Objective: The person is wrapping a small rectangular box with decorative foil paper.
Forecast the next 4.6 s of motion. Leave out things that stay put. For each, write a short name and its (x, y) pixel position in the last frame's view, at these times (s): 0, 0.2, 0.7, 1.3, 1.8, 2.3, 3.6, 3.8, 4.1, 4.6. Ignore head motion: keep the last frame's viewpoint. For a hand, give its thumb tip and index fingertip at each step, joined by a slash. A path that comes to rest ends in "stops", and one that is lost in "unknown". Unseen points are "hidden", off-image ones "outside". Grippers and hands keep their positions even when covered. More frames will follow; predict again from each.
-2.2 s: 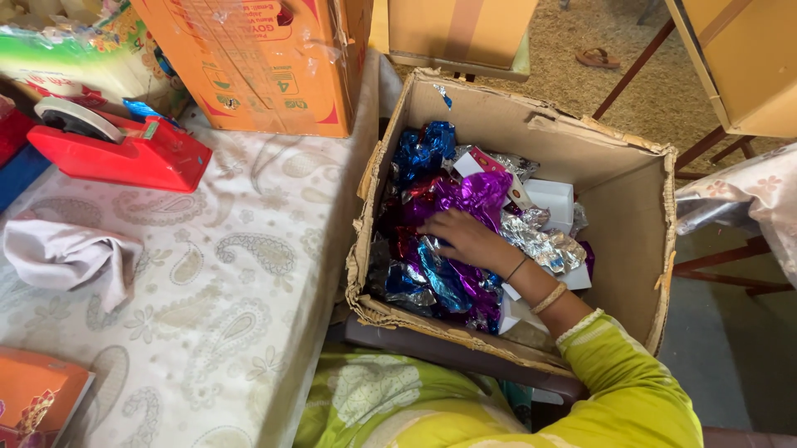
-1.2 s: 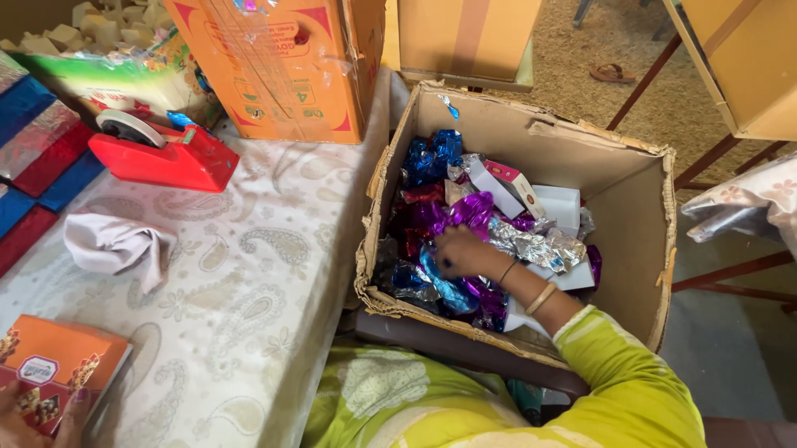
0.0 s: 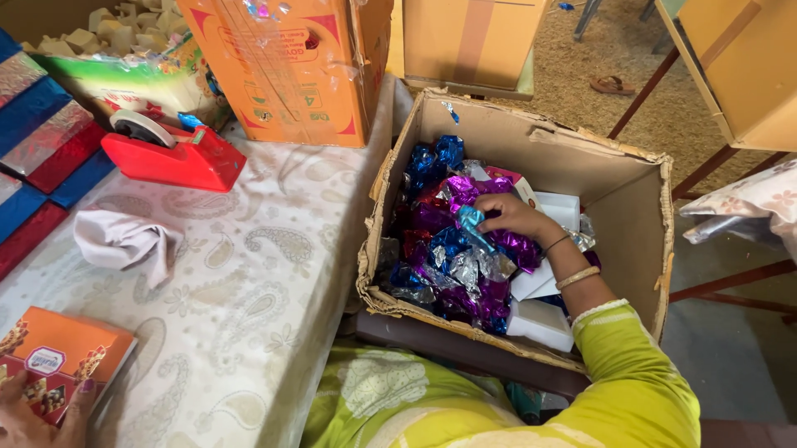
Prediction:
light blue and silver foil sheet: (479, 243) (491, 239) (455, 250) (457, 255) (460, 258) (444, 237) outside outside (21, 320) (23, 318)
large purple foil sheet: (486, 202) (486, 202) (486, 202) (486, 202) (507, 199) (511, 191) hidden hidden hidden hidden
left hand: (87, 388)/(25, 390) (89, 387)/(27, 388) (231, 331)/(207, 303) (445, 272)/(452, 271) (430, 276)/(433, 275) (405, 238)/(402, 228) outside outside outside (7, 335)/outside
right hand: (479, 234)/(479, 226) (491, 226)/(488, 220) (460, 241)/(465, 237) (467, 251)/(457, 245) (479, 249)/(474, 232) (503, 224)/(488, 208) (6, 265)/outside (14, 264)/(8, 256) (23, 264)/(20, 257) (15, 287)/(20, 264)

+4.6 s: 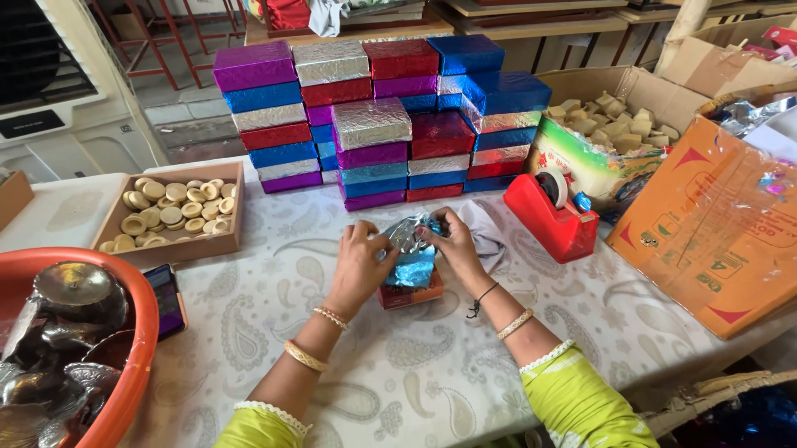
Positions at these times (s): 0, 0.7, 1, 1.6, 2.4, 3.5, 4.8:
light blue and silver foil sheet: (411, 251) (397, 246) (395, 241) (393, 234) (398, 234) (399, 250) (418, 235)
left hand: (400, 253)/(393, 249) (387, 251)/(382, 217) (387, 249)/(378, 211) (399, 254)/(372, 212) (394, 260)/(377, 213) (377, 245)/(382, 237) (383, 253)/(392, 218)
right hand: (420, 231)/(429, 220) (402, 245)/(419, 229) (410, 236)/(412, 231) (413, 235)/(409, 230) (419, 235)/(425, 215) (418, 236)/(421, 227) (457, 204)/(460, 206)

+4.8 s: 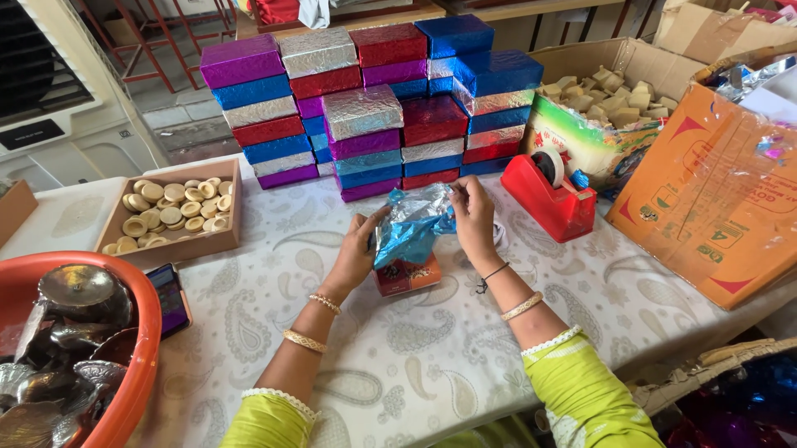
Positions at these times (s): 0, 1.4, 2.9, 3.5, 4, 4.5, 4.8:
light blue and silver foil sheet: (413, 224) (418, 231) (416, 233) (429, 226) (468, 239) (472, 244) (472, 254)
left hand: (380, 244)/(387, 207) (391, 242)/(392, 229) (369, 226)/(363, 215) (429, 286)/(436, 277) (435, 312)/(458, 302) (430, 319)/(443, 312) (424, 323)/(437, 322)
right hand: (451, 190)/(454, 192) (452, 188)/(452, 193) (445, 200)/(443, 198) (461, 192)/(461, 190) (504, 181)/(512, 180) (522, 179)/(520, 178) (534, 174)/(526, 172)

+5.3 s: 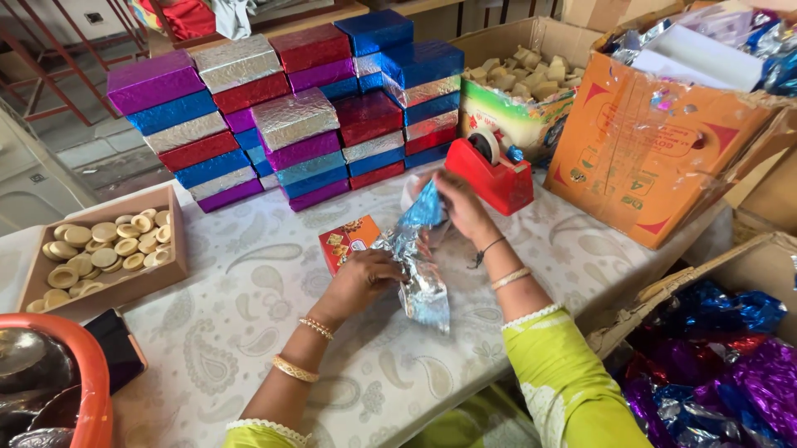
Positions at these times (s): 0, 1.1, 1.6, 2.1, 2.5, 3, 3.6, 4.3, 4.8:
light blue and silver foil sheet: (418, 253) (771, 77) (778, 46) (737, 55) (784, 52) (747, 60) (790, 67) (790, 67) hidden
white cardboard tray: (697, 57) (697, 57) (697, 57) (697, 57) (697, 57) (697, 57) (679, 39) (667, 41) (693, 69)
left hand: (392, 285)/(404, 278) (384, 256)/(388, 241) (383, 258)/(389, 246) (386, 262)/(389, 250) (385, 263)/(389, 249) (387, 262)/(389, 250) (388, 265)/(390, 252) (387, 266)/(389, 253) (391, 289)/(395, 275)
right hand: (442, 173)/(428, 180) outside/(792, 82) (738, 95)/(759, 95) (766, 70)/(759, 62) (726, 81)/(763, 92) (719, 78)/(753, 74) (684, 0)/outside outside (747, 79)/(751, 78)

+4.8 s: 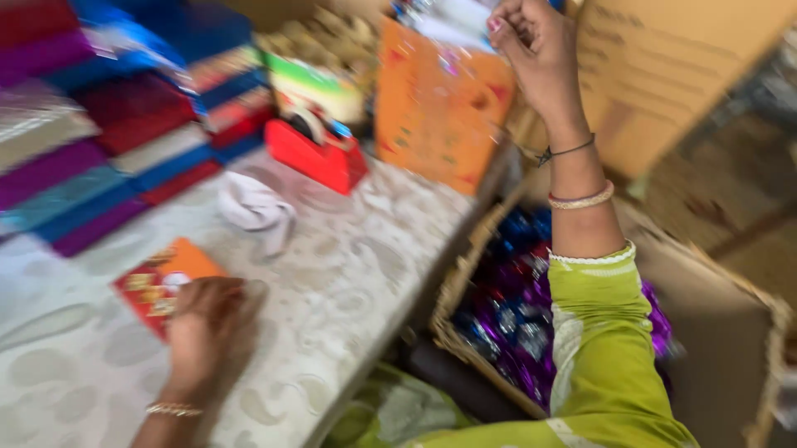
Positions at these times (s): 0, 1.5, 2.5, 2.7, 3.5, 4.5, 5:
dark blue foil piece: hidden (621, 330) (587, 300) (620, 329) stops
left hand: (237, 302)/(237, 285) (218, 308)/(223, 304) (218, 307)/(223, 302) (218, 308)/(223, 302) (223, 308)/(229, 298) (221, 306)/(226, 298) (228, 313)/(225, 297)
right hand: (494, 25)/(497, 24) (522, 294)/(513, 263) (598, 281)/(574, 266) (562, 300)/(556, 296) (540, 283)/(542, 278) (592, 236)/(601, 233) (595, 261)/(605, 249)

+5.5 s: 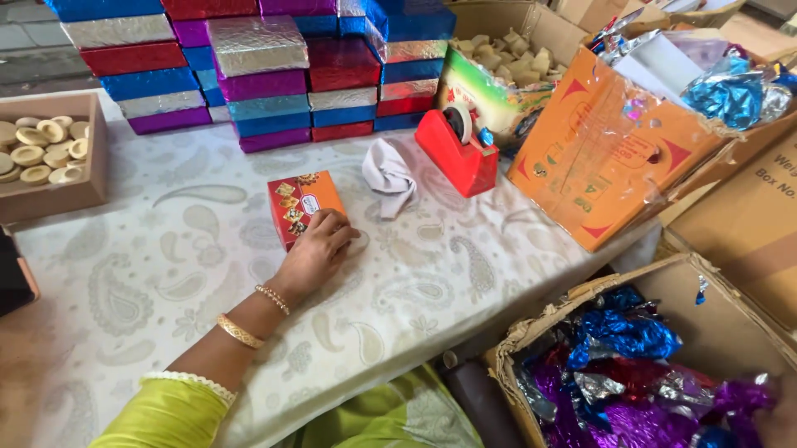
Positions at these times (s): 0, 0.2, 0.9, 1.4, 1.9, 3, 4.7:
large purple foil sheet: (741, 404) (764, 386) outside outside outside (722, 431) (717, 433)
purple and silver foil sheet: (567, 411) (567, 411) (567, 411) (567, 411) (567, 411) (627, 443) hidden
left hand: (345, 251)/(356, 235) (359, 258)/(361, 245) (468, 312)/(493, 301) (627, 352)/(630, 343) (596, 378)/(599, 372) (554, 403)/(585, 405) unknown
right hand: (742, 386)/(753, 371) (761, 399)/(767, 371) (750, 374)/(765, 365) (632, 361)/(641, 352) (758, 394)/outside (673, 386)/(675, 381) (593, 373)/(604, 365)

